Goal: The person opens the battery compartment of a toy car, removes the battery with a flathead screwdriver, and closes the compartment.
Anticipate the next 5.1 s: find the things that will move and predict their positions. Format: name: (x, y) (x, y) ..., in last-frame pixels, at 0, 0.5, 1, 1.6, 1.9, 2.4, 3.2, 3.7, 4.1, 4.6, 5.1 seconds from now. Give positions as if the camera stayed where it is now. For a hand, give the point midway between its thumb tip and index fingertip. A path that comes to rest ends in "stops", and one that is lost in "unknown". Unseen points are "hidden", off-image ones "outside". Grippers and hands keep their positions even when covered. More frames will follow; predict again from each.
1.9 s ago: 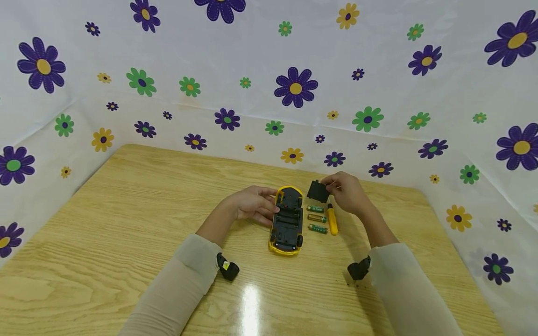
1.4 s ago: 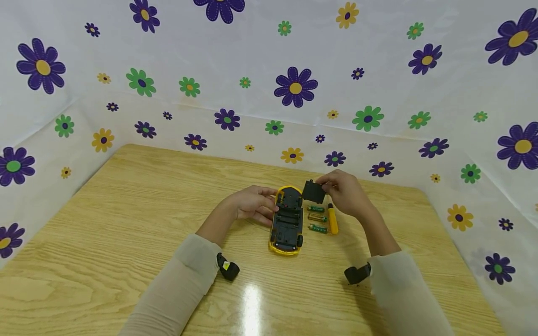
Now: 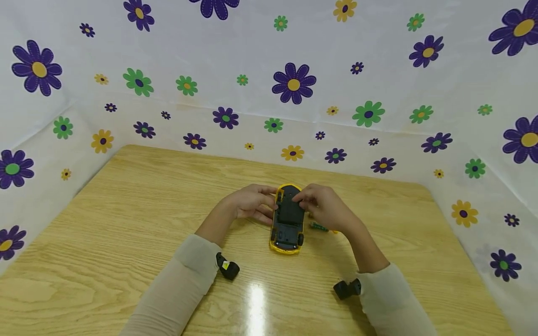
right hand: (298, 203) (296, 204) (295, 205) (292, 208) (292, 209) (296, 209) (296, 211) (296, 211) (289, 210) (284, 211) (282, 208)

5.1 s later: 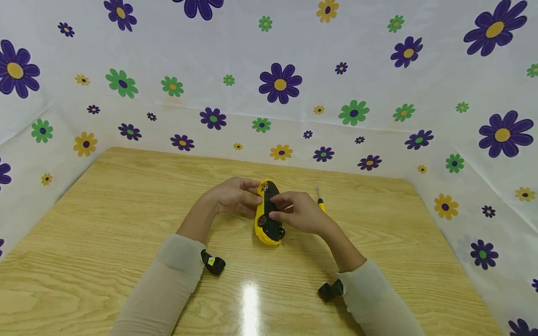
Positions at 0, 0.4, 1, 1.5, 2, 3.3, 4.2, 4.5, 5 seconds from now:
right hand: (271, 207) (272, 205) (270, 204) (272, 203) (275, 202) (280, 201) stops

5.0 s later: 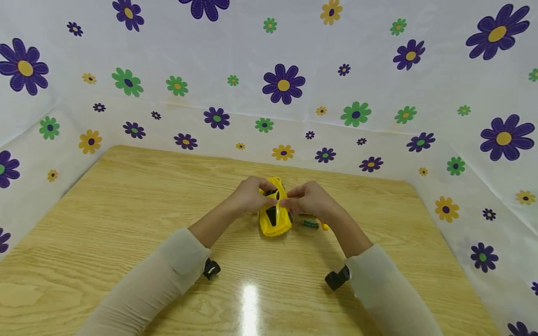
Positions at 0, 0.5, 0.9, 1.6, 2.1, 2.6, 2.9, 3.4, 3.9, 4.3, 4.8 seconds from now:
left hand: (277, 195) (276, 198) (275, 200) (275, 200) (275, 200) (275, 200) (273, 196) (253, 185) (230, 178) (226, 182) unknown
right hand: (283, 198) (283, 202) (282, 204) (283, 205) (284, 206) (294, 206) (309, 204) (335, 195) (344, 191) (346, 191) unknown

